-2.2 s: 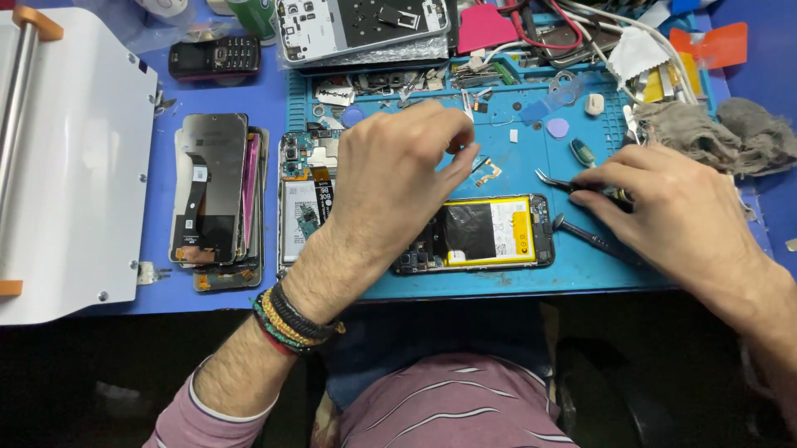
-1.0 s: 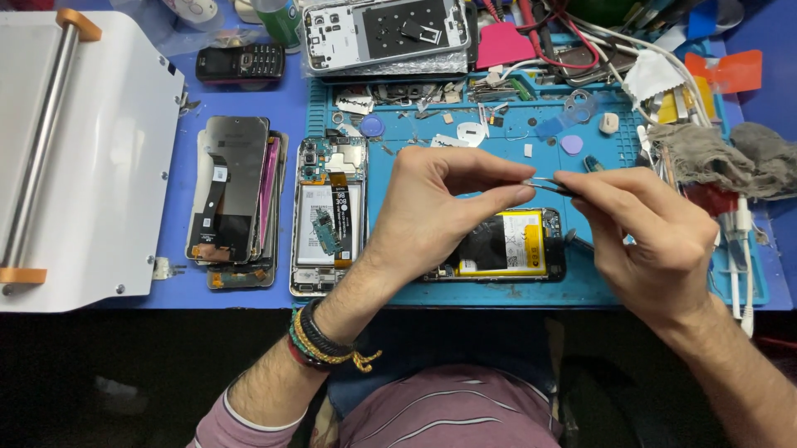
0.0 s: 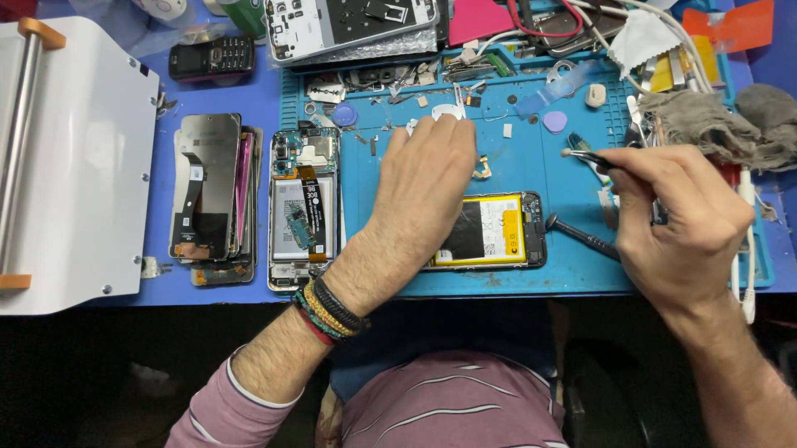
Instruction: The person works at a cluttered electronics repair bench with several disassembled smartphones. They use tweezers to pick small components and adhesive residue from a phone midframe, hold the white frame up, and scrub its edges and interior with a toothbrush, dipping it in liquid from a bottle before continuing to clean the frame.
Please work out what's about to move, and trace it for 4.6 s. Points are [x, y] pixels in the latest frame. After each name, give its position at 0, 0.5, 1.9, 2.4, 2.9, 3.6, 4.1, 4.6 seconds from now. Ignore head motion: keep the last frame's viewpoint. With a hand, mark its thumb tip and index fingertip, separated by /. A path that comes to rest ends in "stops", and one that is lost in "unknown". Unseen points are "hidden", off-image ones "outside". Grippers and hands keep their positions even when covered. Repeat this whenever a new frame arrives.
black curved tweezers: [600, 162] [585, 152] [537, 163] [550, 162] [553, 163] [609, 156] [575, 149] [588, 182]
small cotton wad: [567, 152] [551, 152] [507, 145] [521, 145] [524, 143] [585, 126] [572, 86] [611, 138]
small flex cable: [482, 168] [507, 157] [496, 129] [496, 129] [498, 128] [506, 135] [500, 163] [514, 154]
left hand: [452, 155]/[462, 150] [493, 170]/[497, 138] [494, 171]/[497, 157] [495, 170]/[497, 152] [493, 167]/[497, 150] [493, 167]/[497, 146] [498, 167]/[493, 137] [518, 179]/[509, 161]
right hand: [624, 170]/[614, 149] [592, 157]/[590, 141] [549, 177]/[543, 150] [564, 173]/[558, 146] [567, 173]/[561, 148] [610, 168]/[618, 142] [573, 149]/[595, 116] [589, 184]/[622, 164]

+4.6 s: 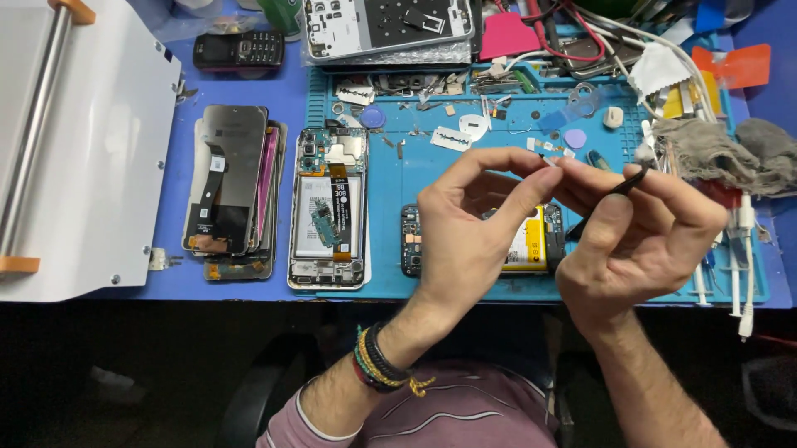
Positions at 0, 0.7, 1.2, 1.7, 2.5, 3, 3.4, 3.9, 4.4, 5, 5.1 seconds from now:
black curved tweezers: [616, 193] [585, 172] [577, 173] [578, 176] [577, 175] [622, 167] [619, 199] hidden hidden [622, 205] [622, 205]
small cotton wad: [643, 153] [553, 168] [546, 172] [548, 175] [548, 173] [592, 157] [579, 176] stops
small flex cable: [552, 162] [532, 159] [545, 163] [550, 167] [547, 172] [516, 155] [482, 152] [504, 200] [517, 213] [582, 211] [576, 215]
left hand: [550, 187]/[541, 169] [521, 171]/[525, 161] [530, 180]/[535, 170] [534, 184]/[546, 174] [532, 185]/[541, 171] [507, 173]/[513, 159] [475, 171]/[475, 161] [495, 227]/[498, 213] [474, 276]/[473, 228] [433, 366]/[450, 353] [433, 377]/[448, 359]
right hand: [616, 196]/[651, 178] [598, 169]/[592, 164] [588, 170]/[579, 164] [591, 173]/[585, 167] [589, 172]/[583, 167] [633, 173]/[632, 156] [616, 206]/[610, 181] [572, 229]/[575, 193] [533, 225]/[532, 209] [593, 220]/[599, 209] [588, 223]/[591, 213]

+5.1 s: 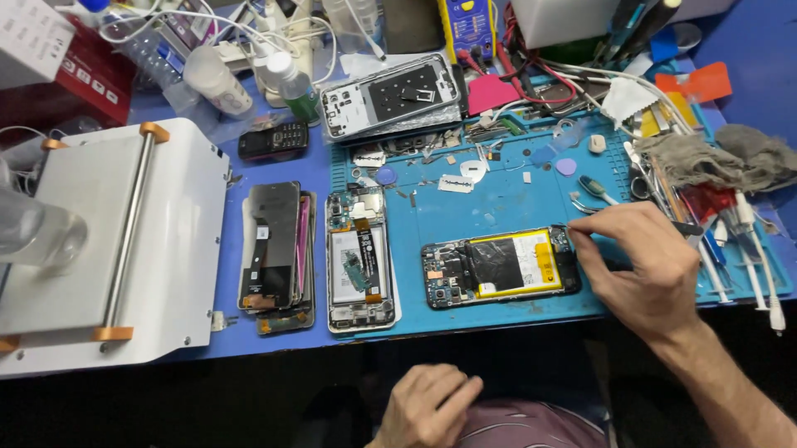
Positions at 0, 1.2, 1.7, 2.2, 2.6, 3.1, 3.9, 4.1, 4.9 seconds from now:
small flex cable: [567, 228] [557, 220] [542, 228] [539, 227] [505, 253] [495, 278] [477, 216] [483, 212] [483, 212]
left hand: [465, 401]/[476, 381] [437, 373]/[445, 351] [485, 437]/outside [565, 420]/[573, 417] [437, 272]/[436, 243] [462, 288]/[459, 254] outside unknown
right hand: [580, 234]/[579, 224] [571, 224]/[573, 216] [559, 229]/[569, 232] [555, 228]/[565, 232] [525, 271]/[527, 230] [522, 296]/[544, 236] [507, 215]/[497, 190] [544, 202]/[528, 177] [606, 214]/[601, 196]

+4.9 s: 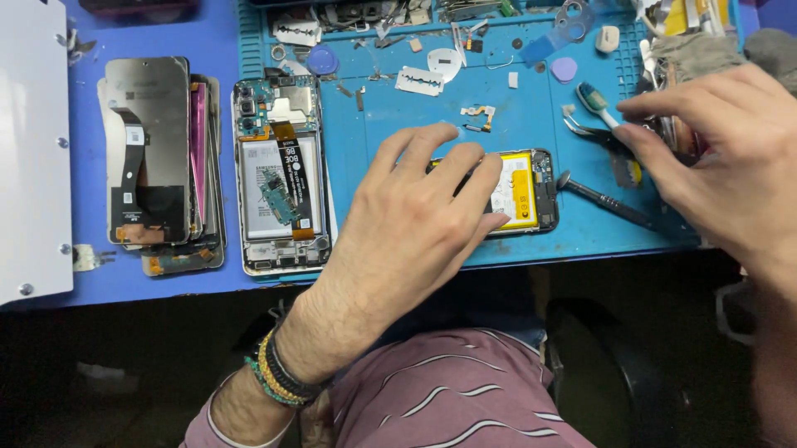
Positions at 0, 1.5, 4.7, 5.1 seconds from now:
small cotton wad: [568, 111] [538, 120] [523, 133] [523, 133]
left hand: [497, 212]/[489, 159] [455, 287]/[463, 274] [475, 325]/[493, 323] [418, 296]/[430, 282]
right hand: [630, 130]/[631, 104] [554, 118]/[558, 103] [665, 271]/[704, 291] [602, 176]/[605, 182]

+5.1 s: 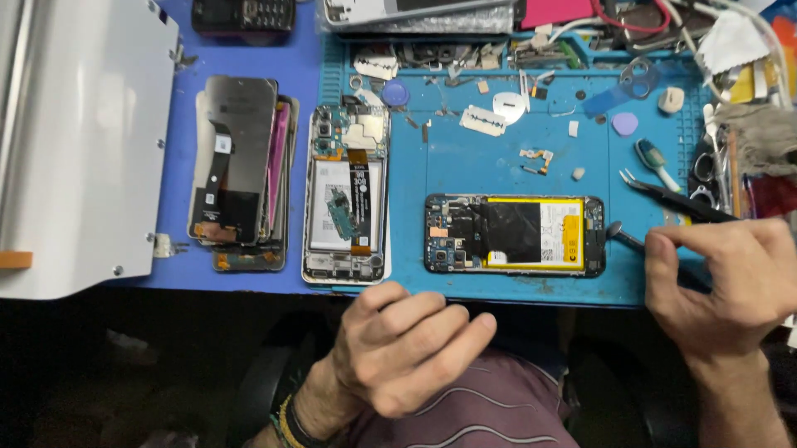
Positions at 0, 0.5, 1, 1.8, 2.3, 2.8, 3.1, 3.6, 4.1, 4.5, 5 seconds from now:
left hand: [478, 331]/[492, 319] [496, 361]/[499, 375] [578, 396]/[585, 431] [506, 283]/[476, 211] [508, 289]/[475, 216] [503, 275]/[473, 218] [503, 272]/[474, 222] [500, 278]/[481, 212] [499, 326]/[510, 309] [465, 338]/[471, 328] [496, 365]/[512, 350]
right hand: [665, 228]/[668, 236] [672, 228]/[674, 230] [683, 229]/[667, 243] [675, 227]/[672, 236] [672, 227]/[671, 233] [661, 230]/[671, 231] [632, 238]/[648, 225] [664, 227]/[668, 209] [630, 128]/[633, 97] outside [648, 140]/[652, 118]

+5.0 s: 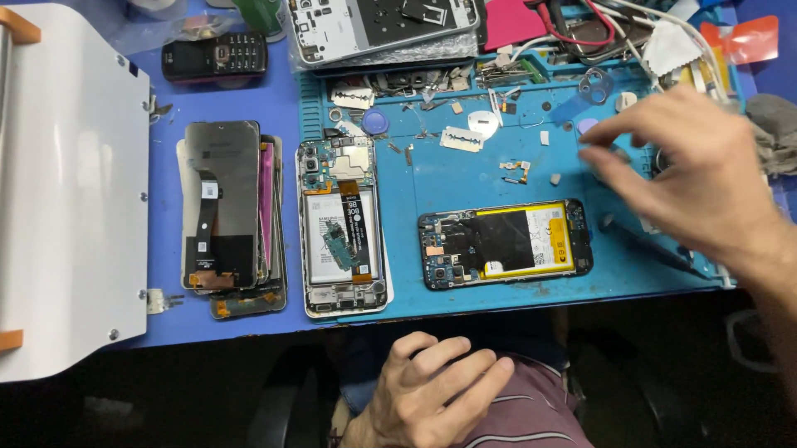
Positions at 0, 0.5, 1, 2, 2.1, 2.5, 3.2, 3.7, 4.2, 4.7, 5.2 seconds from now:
small flex cable: [516, 171] [508, 166] [551, 194] [525, 213] [545, 199] [589, 209] [591, 209] [589, 212] [589, 211] [631, 173] [587, 209]
white phone midframe: [384, 25] [384, 25] [384, 25] [384, 25] [384, 25] outside outside outside outside [461, 12] [559, 260]
left hand: [497, 383]/[510, 365] [504, 371]/[515, 348] [529, 214]/[529, 223] [496, 193]/[495, 193] [465, 99]/[443, 77] [355, 67]/outside [346, 40]/outside [350, 45]/[331, 1] [344, 26]/[336, 1] [369, 78]/outside [530, 329]/[563, 106]
right hand: [593, 154]/[592, 135] [519, 186]/[521, 168] [548, 218]/[555, 206] [541, 213]/[528, 208] [559, 197]/[549, 192] [601, 211]/[593, 204] [604, 210]/[597, 205] [601, 211]/[594, 204] [603, 213]/[596, 205] [641, 175]/[642, 155] [604, 216]/[599, 210]

